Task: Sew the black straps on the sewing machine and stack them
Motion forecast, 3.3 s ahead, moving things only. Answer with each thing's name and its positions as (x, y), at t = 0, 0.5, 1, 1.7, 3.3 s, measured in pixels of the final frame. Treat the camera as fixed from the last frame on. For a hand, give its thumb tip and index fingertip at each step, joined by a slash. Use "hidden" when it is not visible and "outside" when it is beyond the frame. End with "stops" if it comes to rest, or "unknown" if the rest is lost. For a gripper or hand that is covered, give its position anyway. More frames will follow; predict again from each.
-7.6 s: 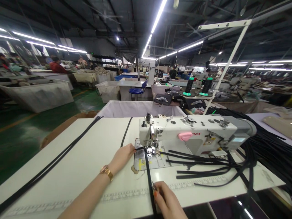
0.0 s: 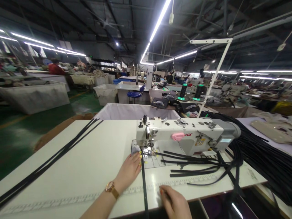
black strap: (145, 186) (144, 176) (143, 164) hidden (126, 131)
small metal thread snips: (160, 190) (159, 180) stops
left hand: (140, 164)/(144, 157) (140, 164)/(143, 156) (140, 164)/(144, 157) (141, 164)/(143, 157) (137, 148)/(136, 149)
right hand: (162, 193)/(159, 191) (164, 181)/(158, 177) stops

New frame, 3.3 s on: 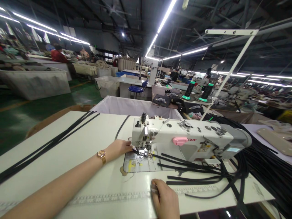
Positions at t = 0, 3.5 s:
black strap: (121, 128) (138, 195)
left hand: (133, 148)/(132, 149) (134, 169)/(139, 161)

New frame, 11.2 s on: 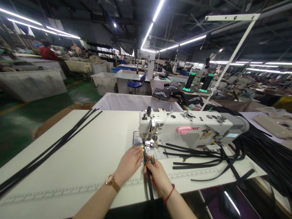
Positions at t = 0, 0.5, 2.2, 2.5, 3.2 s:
black strap: hidden hidden hidden (134, 119) (123, 127)
black strap: (149, 181) (148, 182) (150, 168) (148, 174) (148, 174)
small metal thread snips: (153, 161) (151, 161) (155, 173) (156, 176) (141, 149)
left hand: (141, 156)/(145, 150) (142, 157)/(145, 151) (142, 134)/(144, 134) (140, 134)/(139, 135) (132, 143)/(131, 147)
right hand: (146, 162)/(144, 157) (147, 164)/(144, 160) (149, 171)/(146, 165) (156, 176)/(156, 178) (140, 143)/(140, 147)

